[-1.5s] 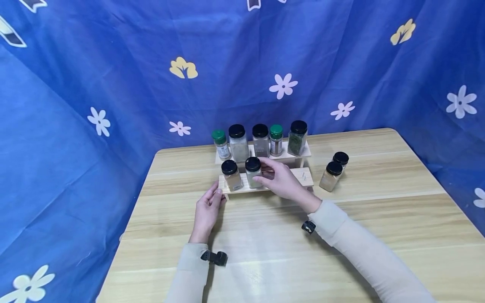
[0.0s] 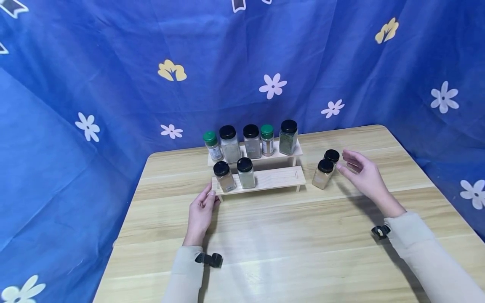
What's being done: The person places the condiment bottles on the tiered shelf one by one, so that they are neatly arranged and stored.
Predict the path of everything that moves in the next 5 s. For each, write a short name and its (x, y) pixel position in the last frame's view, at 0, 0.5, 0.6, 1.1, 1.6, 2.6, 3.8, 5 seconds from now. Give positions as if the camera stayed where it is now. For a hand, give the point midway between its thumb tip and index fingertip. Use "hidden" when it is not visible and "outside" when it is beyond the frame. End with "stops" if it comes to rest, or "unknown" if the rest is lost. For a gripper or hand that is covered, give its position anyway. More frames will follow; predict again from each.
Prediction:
black-lidded jar of grayish spice: (330, 160) (329, 160) (329, 160) (332, 162) (342, 149) (293, 157) (265, 171) (265, 171)
right hand: (329, 159) (324, 160) (323, 161) (326, 160) (337, 145) (286, 150) (259, 165) (311, 172)

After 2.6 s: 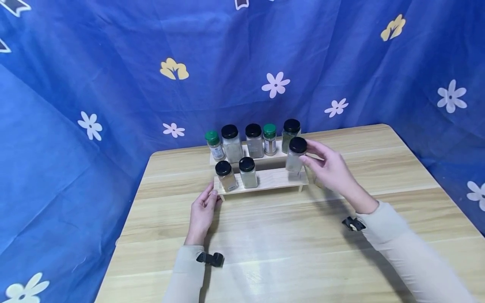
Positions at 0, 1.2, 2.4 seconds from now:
black-lidded jar of grayish spice: (296, 157) (268, 170) (267, 170)
right hand: (289, 150) (261, 164) (313, 172)

